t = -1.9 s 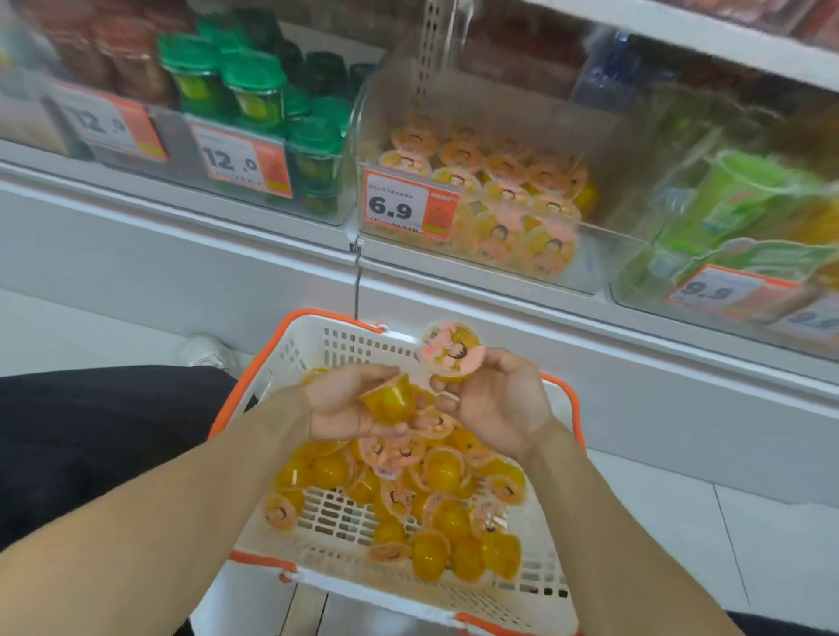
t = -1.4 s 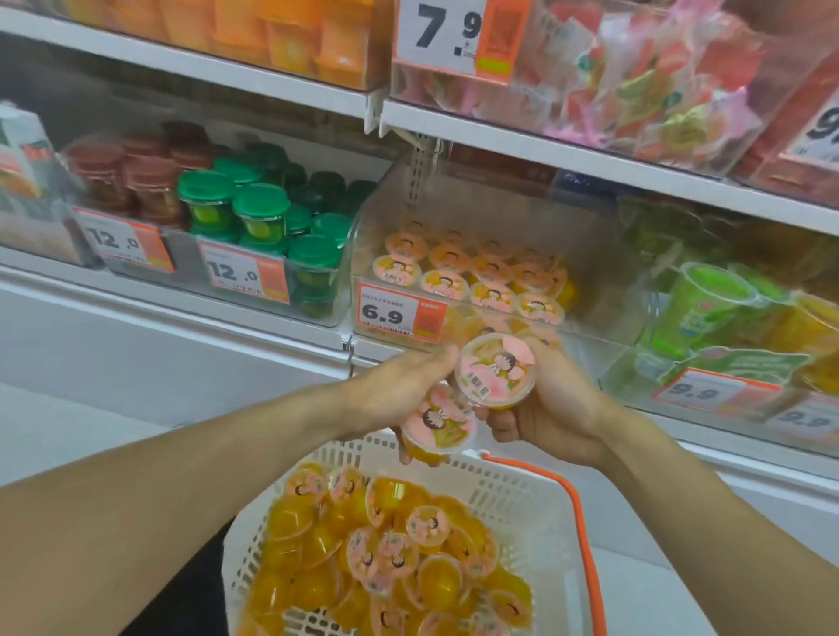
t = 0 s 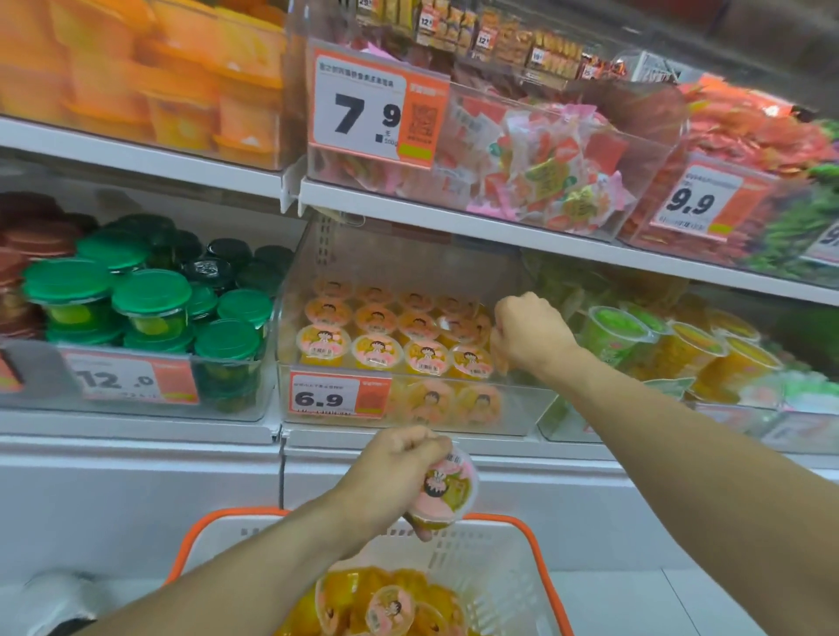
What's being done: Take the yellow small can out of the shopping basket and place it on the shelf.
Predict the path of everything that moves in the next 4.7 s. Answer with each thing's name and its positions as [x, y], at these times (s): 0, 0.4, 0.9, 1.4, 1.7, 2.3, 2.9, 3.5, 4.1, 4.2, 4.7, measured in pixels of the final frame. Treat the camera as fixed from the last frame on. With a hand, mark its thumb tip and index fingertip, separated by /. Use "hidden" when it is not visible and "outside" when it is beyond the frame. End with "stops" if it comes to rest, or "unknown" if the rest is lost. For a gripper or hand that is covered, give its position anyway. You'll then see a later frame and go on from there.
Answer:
yellow jelly cup with pink lid: [443, 488] [435, 491] [445, 434] [495, 375] [516, 358] hidden hidden hidden hidden hidden hidden
yellow jelly cup with pink lid: hidden hidden hidden hidden hidden hidden hidden hidden [334, 597] [334, 615] [393, 561]
yellow jelly cup with pink lid: hidden hidden hidden hidden hidden hidden hidden hidden hidden [252, 615] [296, 507]
left hand: [448, 443]/[450, 468] [442, 444]/[444, 469] [438, 411]/[445, 409] [450, 406]/[452, 390] [431, 420]/[432, 394] [430, 425]/[427, 404] [411, 478]/[414, 498] [258, 617]/[247, 569] [251, 614]/[252, 572] [265, 620]/[247, 593] [326, 481]/[309, 520]
right hand: [505, 326]/[508, 329] [517, 344]/[510, 347] [469, 402]/[482, 401] [519, 360]/[521, 359] [530, 335]/[533, 332] [518, 375]/[524, 371] [482, 429]/[481, 440] [362, 624]/[367, 578] [314, 623]/[334, 599] outside/[339, 628] [388, 606]/[369, 518]

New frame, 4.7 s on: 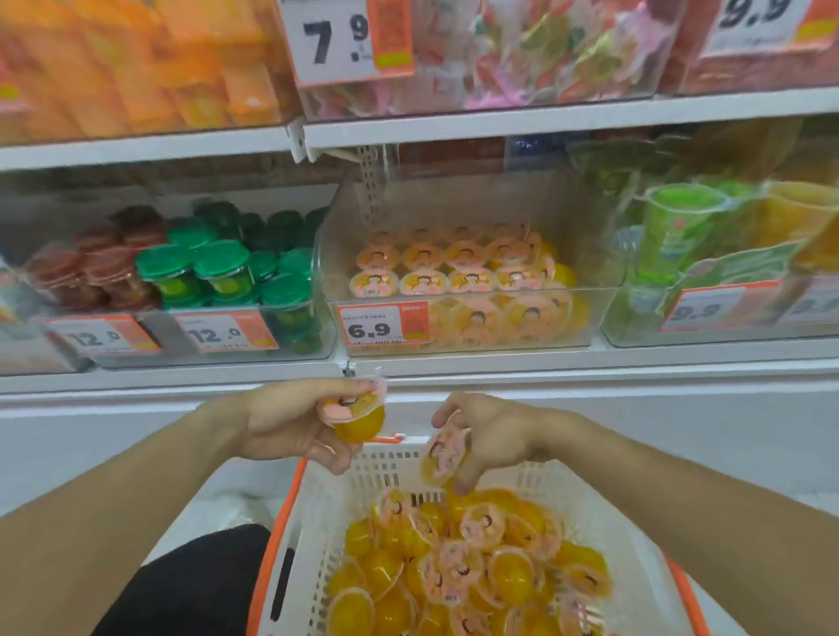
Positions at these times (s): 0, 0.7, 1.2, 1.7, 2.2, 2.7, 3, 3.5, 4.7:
yellow jelly cup with pink lid: [446, 454] [468, 363] [459, 336] [420, 239] [372, 226] [376, 213] stops
yellow jelly cup with pink lid: [355, 412] [440, 440] [439, 423] [396, 370] [406, 384] [386, 363] [400, 354] [383, 327] [374, 235]
left hand: [375, 389]/[370, 424] [479, 356]/[493, 409] [465, 332]/[487, 365] [372, 294]/[425, 333] [369, 312]/[417, 341] [353, 308]/[388, 325] [388, 292]/[387, 322] [371, 285]/[381, 303] [357, 319]/[361, 321]
right hand: [453, 495]/[433, 428] [464, 411]/[472, 342] [461, 354]/[442, 306] [420, 260]/[414, 240] [374, 227]/[363, 222] [392, 210]/[390, 210] [377, 322]/[377, 305] [380, 336]/[403, 317] [376, 242]/[377, 247]

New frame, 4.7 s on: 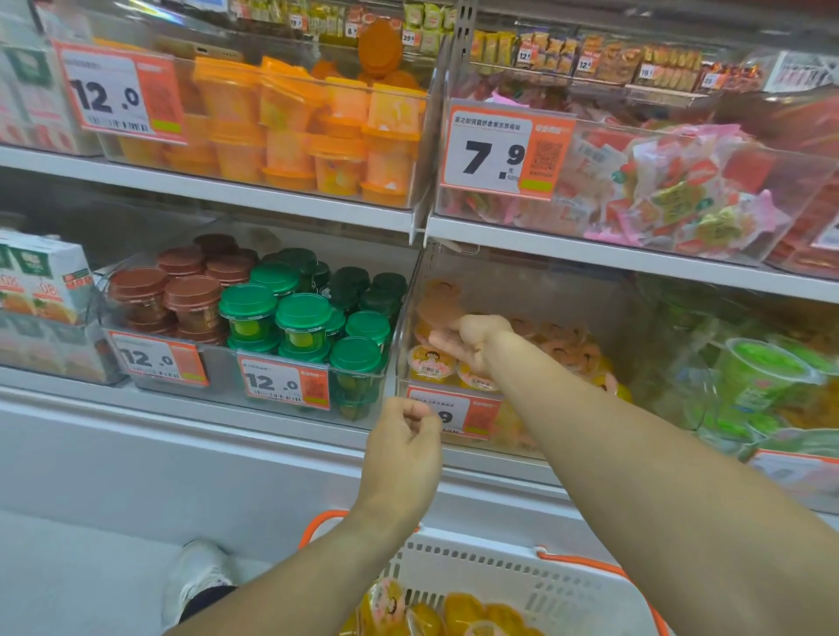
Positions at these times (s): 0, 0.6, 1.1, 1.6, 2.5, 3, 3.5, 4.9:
yellow jelly cup with pink lid: hidden hidden hidden outside [492, 441] [430, 352] [430, 345] [436, 345]
yellow jelly cup with pink lid: hidden hidden hidden outside [427, 517] [449, 480] [456, 473] [486, 394]
left hand: [428, 409]/[433, 413] [411, 635]/[400, 627] outside outside [513, 442]/[489, 482] [447, 417]/[463, 450] [449, 411]/[472, 444] [491, 380]/[485, 357]
right hand: [442, 325]/[439, 328] [466, 580]/[468, 597] outside outside [522, 469]/[508, 469] [439, 353]/[435, 355] [439, 347]/[439, 350] [507, 396]/[506, 379]

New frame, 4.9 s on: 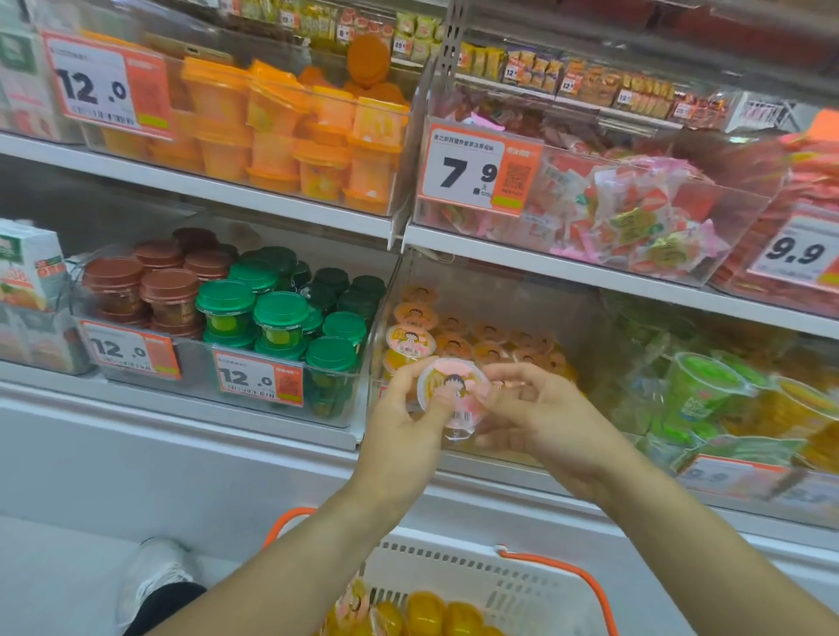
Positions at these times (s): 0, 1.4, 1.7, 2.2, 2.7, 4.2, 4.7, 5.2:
yellow jelly cup with pink lid: [454, 395] [456, 305] stops
yellow jelly cup with pink lid: hidden hidden hidden hidden outside [464, 502] [493, 366] [458, 336]
yellow jelly cup with pink lid: hidden hidden hidden hidden hidden [409, 559] [444, 461] [458, 471]
left hand: [456, 380]/[452, 359] [425, 429]/[431, 433] [401, 615]/[396, 625] outside outside/[328, 633] [459, 482]/[459, 521] [449, 388]/[469, 439] [457, 440]/[470, 453]
right hand: [471, 396]/[472, 380] [473, 341]/[475, 330] [451, 581]/[451, 565] outside outside/[480, 620] [484, 511]/[471, 507] [513, 365]/[520, 377] [481, 335]/[474, 340]

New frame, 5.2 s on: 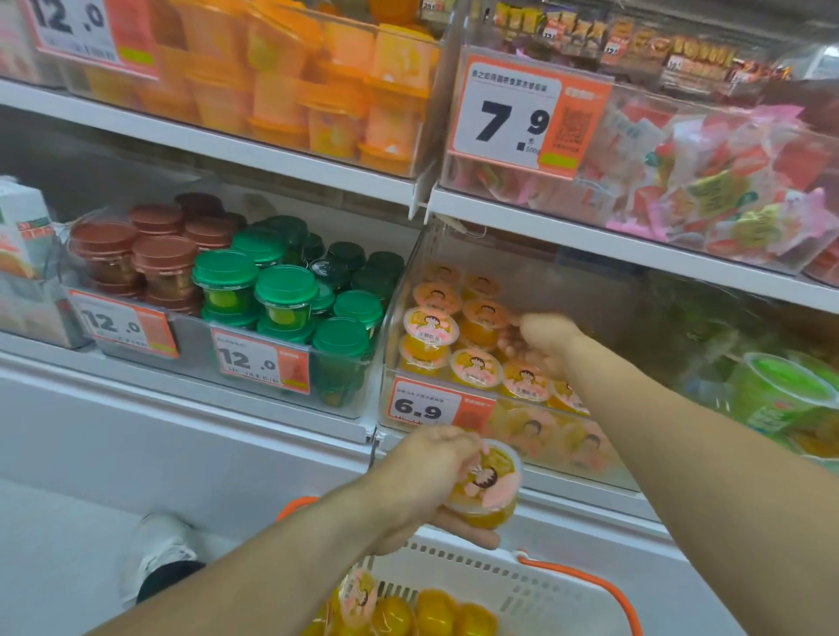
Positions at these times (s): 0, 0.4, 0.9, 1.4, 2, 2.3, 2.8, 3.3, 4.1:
yellow jelly cup with pink lid: [481, 481] [478, 471] [485, 419] [508, 366] [483, 354] stops
left hand: [481, 444]/[495, 459] [465, 434]/[481, 445] [471, 407]/[485, 402] [491, 375]/[492, 359] [469, 402]/[468, 378] [473, 407]/[475, 382] [483, 444]/[489, 452] outside outside
right hand: [509, 323]/[501, 328] [505, 317]/[500, 327] [496, 427]/[520, 416] [527, 378]/[521, 363] [507, 358]/[504, 361] [505, 355]/[504, 361] [547, 322]/[543, 333] outside outside

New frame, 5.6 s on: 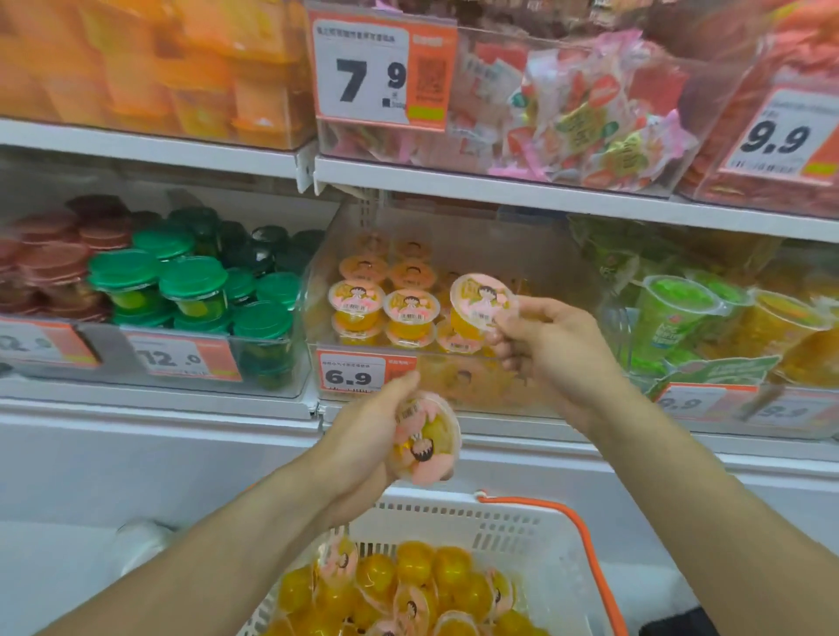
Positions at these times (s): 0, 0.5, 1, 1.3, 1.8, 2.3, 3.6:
yellow jelly cup with pink lid: [480, 306] [453, 264] [450, 256] [450, 256] [450, 256] [450, 256] hidden
yellow jelly cup with pink lid: [423, 438] [411, 387] [417, 373] [421, 349] [455, 331] [470, 290] [459, 281]
left hand: [421, 372]/[442, 390] [390, 339]/[428, 365] [398, 337]/[440, 366] [386, 313]/[426, 317] [473, 341]/[434, 318] [442, 351]/[435, 326] outside
right hand: [495, 317]/[494, 311] [471, 263]/[474, 266] [483, 250]/[469, 267] [458, 302]/[474, 331] [470, 344]/[482, 350] [498, 303]/[489, 302] outside

